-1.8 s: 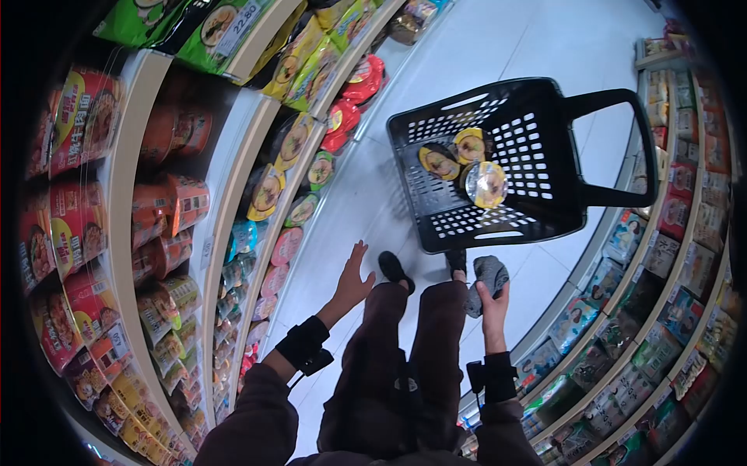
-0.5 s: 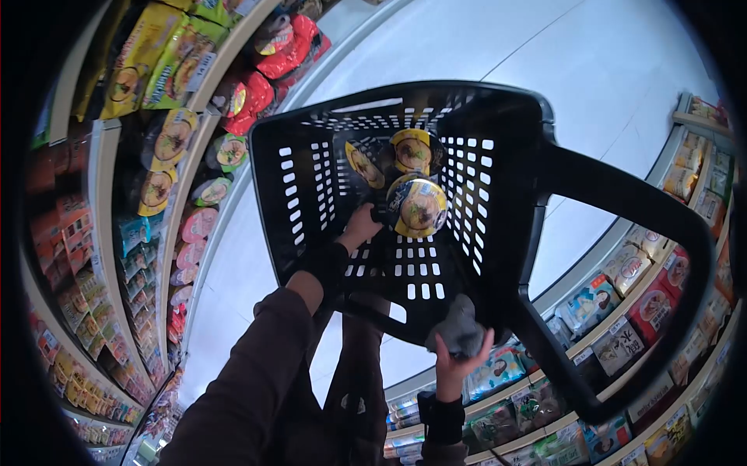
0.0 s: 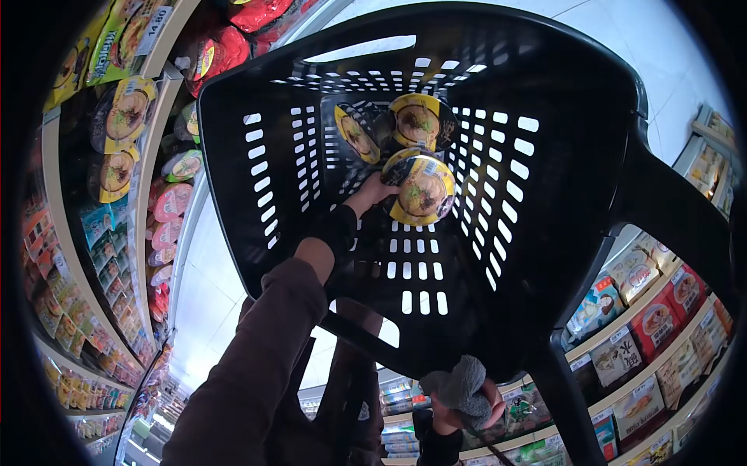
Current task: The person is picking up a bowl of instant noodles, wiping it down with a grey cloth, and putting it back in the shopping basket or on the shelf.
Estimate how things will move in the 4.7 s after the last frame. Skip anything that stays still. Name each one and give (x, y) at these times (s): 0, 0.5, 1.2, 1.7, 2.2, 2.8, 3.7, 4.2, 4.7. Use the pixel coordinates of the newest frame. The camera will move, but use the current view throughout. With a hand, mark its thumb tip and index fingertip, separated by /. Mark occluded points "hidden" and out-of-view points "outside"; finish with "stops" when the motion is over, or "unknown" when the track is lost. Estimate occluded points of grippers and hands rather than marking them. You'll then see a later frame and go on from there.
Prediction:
black instant noodle bowl with yellow lid: (420, 189) (415, 188) (302, 289) outside hidden hidden hidden hidden hidden
grey cloth: (460, 388) (468, 378) (334, 451) (125, 457) hidden hidden hidden hidden hidden
left hand: (402, 189)/(389, 175) (394, 188)/(385, 180) (242, 276)/(249, 262) (108, 424)/(109, 414) unknown
right hand: (436, 380)/(499, 397) (431, 380)/(492, 372) (302, 445)/(392, 450) unknown

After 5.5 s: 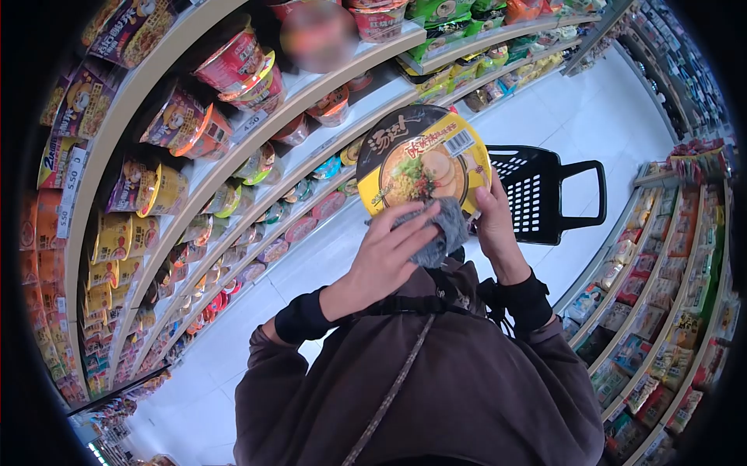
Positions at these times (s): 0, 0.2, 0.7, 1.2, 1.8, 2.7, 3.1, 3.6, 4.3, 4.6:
black instant noodle bowl with yellow lid: (423, 169) (423, 173) (414, 201) (421, 186) (432, 151) (416, 190) (420, 181) (423, 173) (448, 174) (443, 188)
grey cloth: (432, 232) (437, 238) (365, 153) (379, 150) (441, 239) (382, 121) (460, 164) (467, 211) (448, 246) (420, 206)
left hand: (411, 254)/(432, 228) (410, 252)/(434, 235) (348, 176)/(357, 146) (353, 176)/(361, 142) (415, 258)/(445, 234) (352, 148)/(360, 110) (439, 191)/(467, 167) (451, 236)/(479, 213) (427, 261)/(452, 250) (394, 223)/(421, 209)
right hand: (473, 185)/(471, 157) (475, 187)/(473, 161) (461, 211)/(461, 170) (469, 193)/(465, 162) (489, 168)/(476, 148) (470, 190)/(462, 159) (475, 196)/(476, 159) (529, 184)/(471, 167) (532, 187)/(491, 164) (524, 192)/(483, 165)

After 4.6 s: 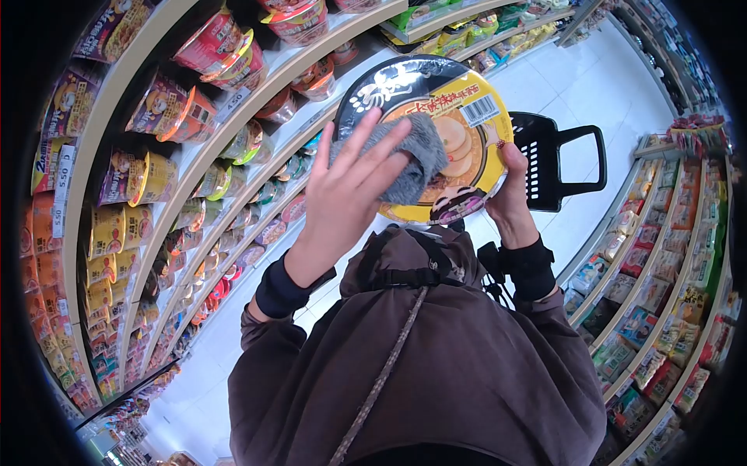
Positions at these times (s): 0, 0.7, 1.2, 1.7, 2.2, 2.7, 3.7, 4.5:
black instant noodle bowl with yellow lid: (425, 140) (436, 156) (423, 152) (420, 170) (412, 183) (425, 187) (419, 189) (420, 177)
grey cloth: (399, 157) (320, 127) (335, 137) (354, 149) (319, 150) (420, 184) (340, 146) (419, 211)
left hand: (373, 178)/(399, 159) (320, 122)/(321, 111) (379, 162)/(366, 127) (377, 213)/(339, 127) (315, 151)/(321, 134) (395, 205)/(410, 164) (340, 158)/(345, 150) (414, 223)/(414, 218)
right hand: (512, 137)/(467, 116) (528, 147)/(476, 130) (509, 156)/(465, 135) (473, 213)/(458, 124) (453, 213)/(449, 139) (438, 218)/(443, 138) (452, 222)/(487, 130) (448, 203)/(456, 132)

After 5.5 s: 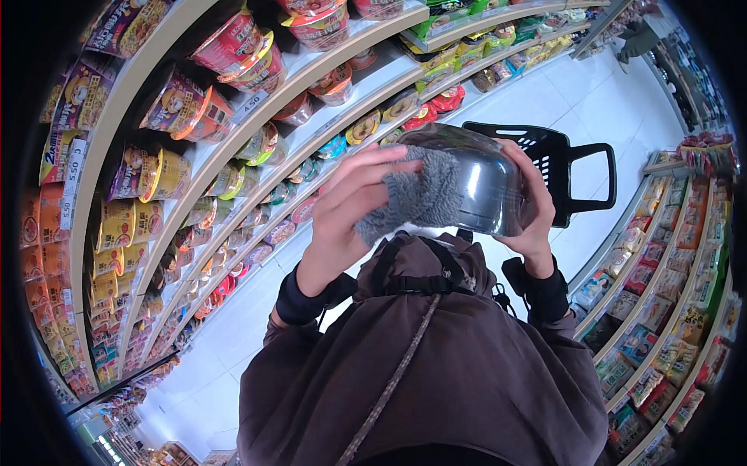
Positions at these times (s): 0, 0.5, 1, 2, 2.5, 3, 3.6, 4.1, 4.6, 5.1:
black instant noodle bowl with yellow lid: (461, 181) (467, 170) (464, 163) (431, 164) (420, 190) (442, 186) (442, 192) (439, 193) (474, 175) (484, 164)
grey cloth: (414, 193) (371, 160) (371, 163) (360, 130) (374, 154) (344, 167) (382, 182) (410, 235) (375, 239) (386, 186)
left hand: (406, 206)/(391, 193) (371, 171)/(364, 149) (375, 163)/(374, 151) (371, 190)/(381, 151) (381, 195)/(365, 148) (333, 159)/(335, 141) (373, 203)/(363, 171) (401, 254)/(394, 247) (367, 239)/(364, 207) (380, 198)/(378, 181)
right hand: (480, 219)/(505, 145) (496, 213)/(521, 144) (498, 207)/(524, 142) (477, 191)/(482, 142) (454, 208)/(463, 138) (474, 195)/(490, 145) (461, 199)/(479, 140) (454, 206)/(474, 148) (493, 192)/(506, 156) (508, 193)/(510, 154)

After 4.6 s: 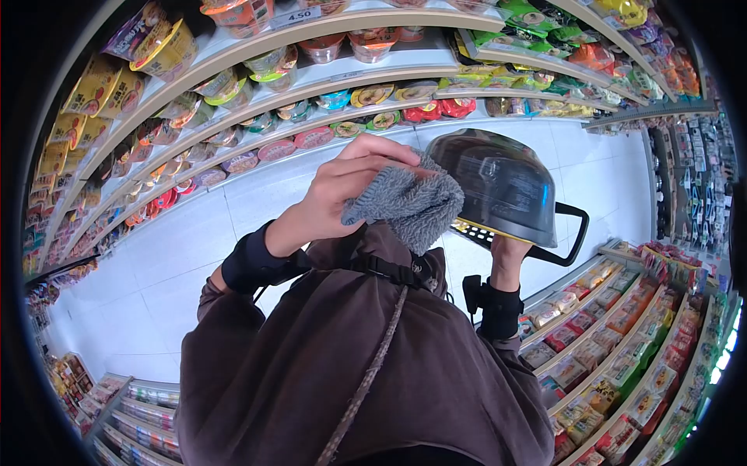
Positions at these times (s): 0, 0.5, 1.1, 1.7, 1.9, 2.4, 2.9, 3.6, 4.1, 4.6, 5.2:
black instant noodle bowl with yellow lid: (489, 186) (516, 182) (512, 189) (501, 205) (482, 214) (473, 233) (479, 211) (468, 200) (469, 190) (466, 194) (468, 182)
grey cloth: (410, 205) (412, 157) (462, 133) (435, 128) (398, 96) (444, 174) (443, 213) (438, 128) (476, 224) (470, 150) (475, 192)
left hand: (399, 202)/(416, 167) (401, 167)/(405, 149) (450, 154)/(455, 124) (441, 148)/(444, 138) (386, 98)/(405, 93) (411, 272)/(449, 147) (414, 240)/(455, 217) (416, 149)/(434, 125) (454, 240)/(438, 243) (437, 148)/(450, 143) (447, 204)/(445, 204)
right hand: (503, 209)/(523, 184) (529, 217)/(539, 185) (522, 216)/(533, 185) (525, 221)/(544, 192) (517, 214)/(545, 189) (503, 230)/(548, 182) (564, 239)/(527, 201) (522, 222)/(502, 191) (519, 212)/(503, 187) (510, 226)/(496, 194) (516, 201)/(500, 177)

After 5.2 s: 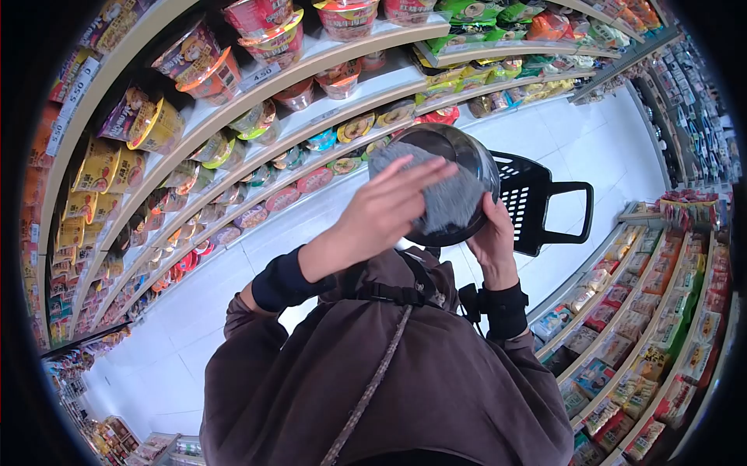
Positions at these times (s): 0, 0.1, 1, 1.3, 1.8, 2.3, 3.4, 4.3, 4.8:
black instant noodle bowl with yellow lid: (438, 184) (438, 187) (438, 200) (438, 199) (426, 202) (407, 166) (423, 171) (424, 161) (423, 173)
grey cloth: (434, 190) (437, 203) (394, 162) (346, 141) (386, 199) (338, 155) (320, 139) (433, 210) (367, 127)
left hand: (412, 208)/(408, 209) (419, 223)/(407, 228) (366, 165)/(393, 142) (335, 161)/(336, 138) (392, 228)/(386, 167) (381, 211)/(345, 141) (315, 134)/(315, 127) (419, 222)/(417, 221) (367, 146)/(370, 122)
right hand: (488, 189)/(468, 170) (492, 191)/(470, 173) (504, 209)/(477, 185) (512, 204)/(487, 186) (495, 188)/(476, 180) (504, 180)/(456, 174) (475, 185)/(463, 162) (475, 176)/(463, 160) (474, 185)/(465, 168)

